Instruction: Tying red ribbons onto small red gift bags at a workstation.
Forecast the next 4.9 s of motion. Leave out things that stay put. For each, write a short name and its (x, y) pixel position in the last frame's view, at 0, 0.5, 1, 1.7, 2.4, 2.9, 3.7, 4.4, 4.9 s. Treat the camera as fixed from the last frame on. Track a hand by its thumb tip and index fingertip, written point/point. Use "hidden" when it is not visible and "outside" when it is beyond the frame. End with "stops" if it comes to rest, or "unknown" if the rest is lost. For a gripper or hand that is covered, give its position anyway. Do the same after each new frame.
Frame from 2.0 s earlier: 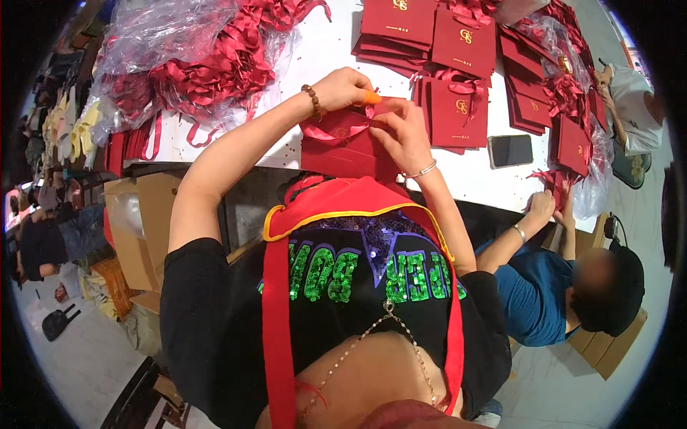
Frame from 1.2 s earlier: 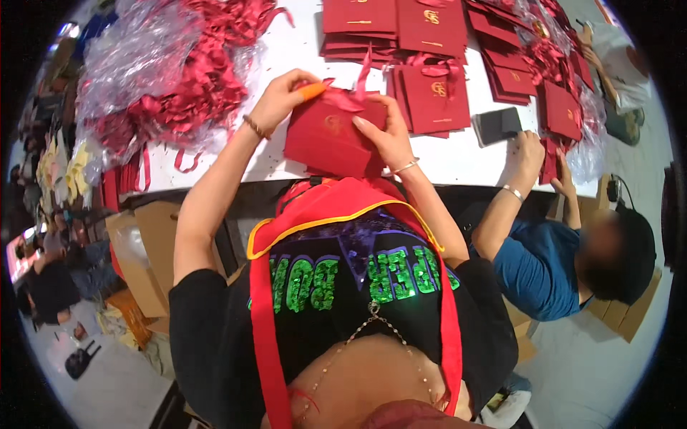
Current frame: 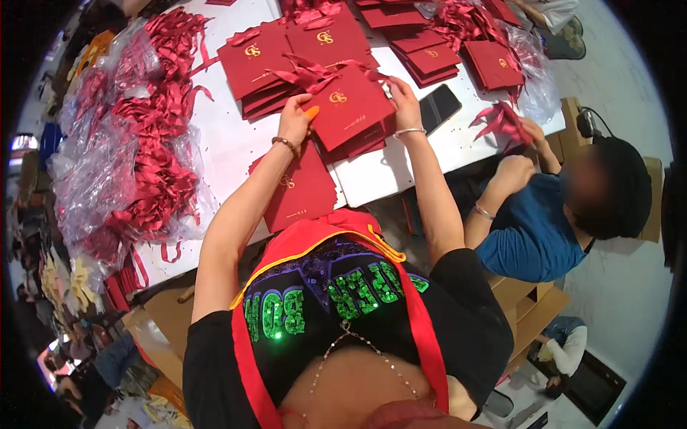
red satin ribbon: (311, 75) (327, 78) stops
red satin ribbon: hidden hidden hidden hidden (238, 187) (248, 189) (224, 216) (230, 209) (224, 205)
left hand: (319, 106)/(313, 97) (321, 107)/(316, 92) (210, 133)/(209, 125) (171, 153)/(162, 147) (237, 210)/(229, 203) (238, 155)/(230, 159) (241, 180)/(238, 179) (249, 181)/(247, 177) (261, 182)/(260, 176)
right hand: (396, 83)/(390, 76) (354, 112)/(365, 95) (300, 166)/(298, 148) (285, 181)/(281, 158) (284, 179)/(279, 155) (288, 181)/(283, 159) (286, 181)/(282, 150) (290, 171)/(296, 157) (284, 168)/(281, 156)

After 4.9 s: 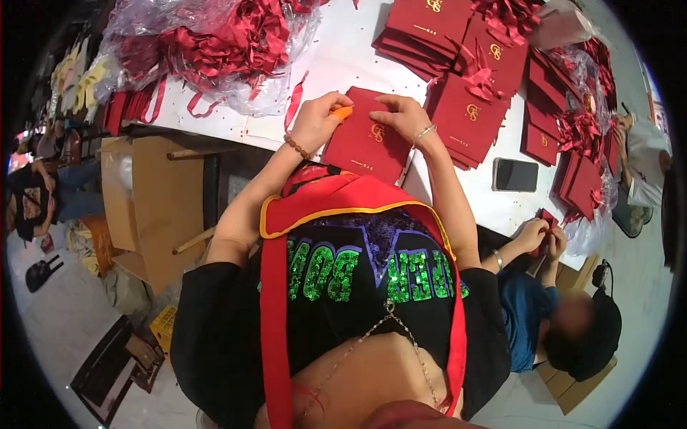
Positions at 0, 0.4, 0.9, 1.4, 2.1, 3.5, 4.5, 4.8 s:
red satin ribbon: (295, 102) (298, 104) (296, 106) (297, 107) (296, 99) (328, 114) (309, 108) (329, 93)
left hand: (348, 110)/(349, 104) (353, 108)/(354, 104) (357, 108)/(356, 105) (360, 111)/(362, 102) (356, 112)/(357, 99) (354, 70)/(358, 65) (252, 119)/(262, 103) (271, 75)/(294, 61)

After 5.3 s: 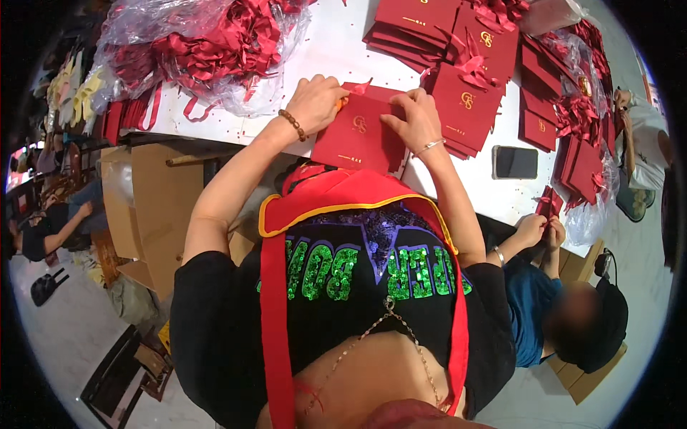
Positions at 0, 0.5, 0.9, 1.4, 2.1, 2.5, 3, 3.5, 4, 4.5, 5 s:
red satin ribbon: (352, 90) (357, 89) (356, 93) (356, 91) (360, 92) (356, 93) (354, 93) (358, 94) (366, 127) (359, 120) (359, 120)
left hand: (341, 102)/(344, 95) (374, 118)/(375, 115) (372, 121)/(363, 123) (373, 119)/(364, 124) (379, 116)/(367, 119) (372, 115)/(362, 120) (375, 120)/(363, 120) (375, 118)/(366, 113) (373, 98)/(369, 100) (376, 84)/(372, 91) (382, 80)/(382, 87)

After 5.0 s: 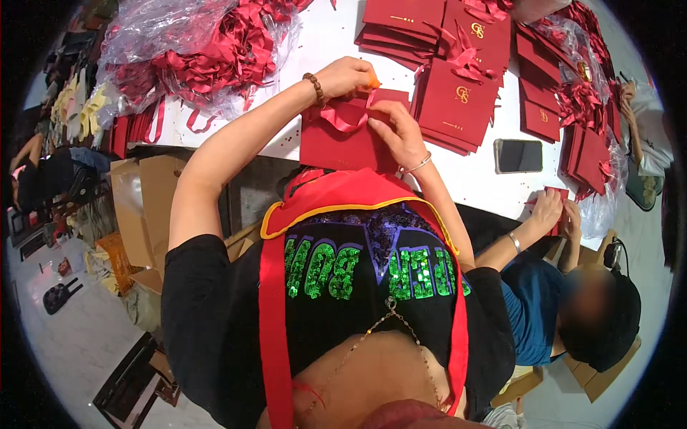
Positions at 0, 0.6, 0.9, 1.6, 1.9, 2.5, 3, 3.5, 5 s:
red gift bag with gold logo: (347, 136) (345, 128) (353, 127) (361, 130) (364, 127) (359, 131) stops
red satin ribbon: (345, 122) (353, 100) (364, 67) (372, 94) (408, 80) stops
red satin ribbon: hidden hidden hidden (270, 46) (299, 72) (298, 107) (328, 96) (323, 113) (290, 105)
left hand: (373, 81)/(375, 87) (326, 15)/(341, 14) (356, 77)/(381, 78) (271, 52)/(268, 45) (318, 105)/(323, 97) (278, 66)/(266, 78) (323, 71)/(307, 72) (330, 76)/(326, 75) (350, 99)/(352, 93)
right hand: (371, 126)/(373, 107) (373, 128)/(383, 99) (377, 108)/(388, 81) (397, 100)/(400, 94) (414, 78)/(416, 60) (369, 97)/(367, 90) (368, 100)/(369, 91) (368, 109)/(375, 93) (364, 111)/(372, 95)

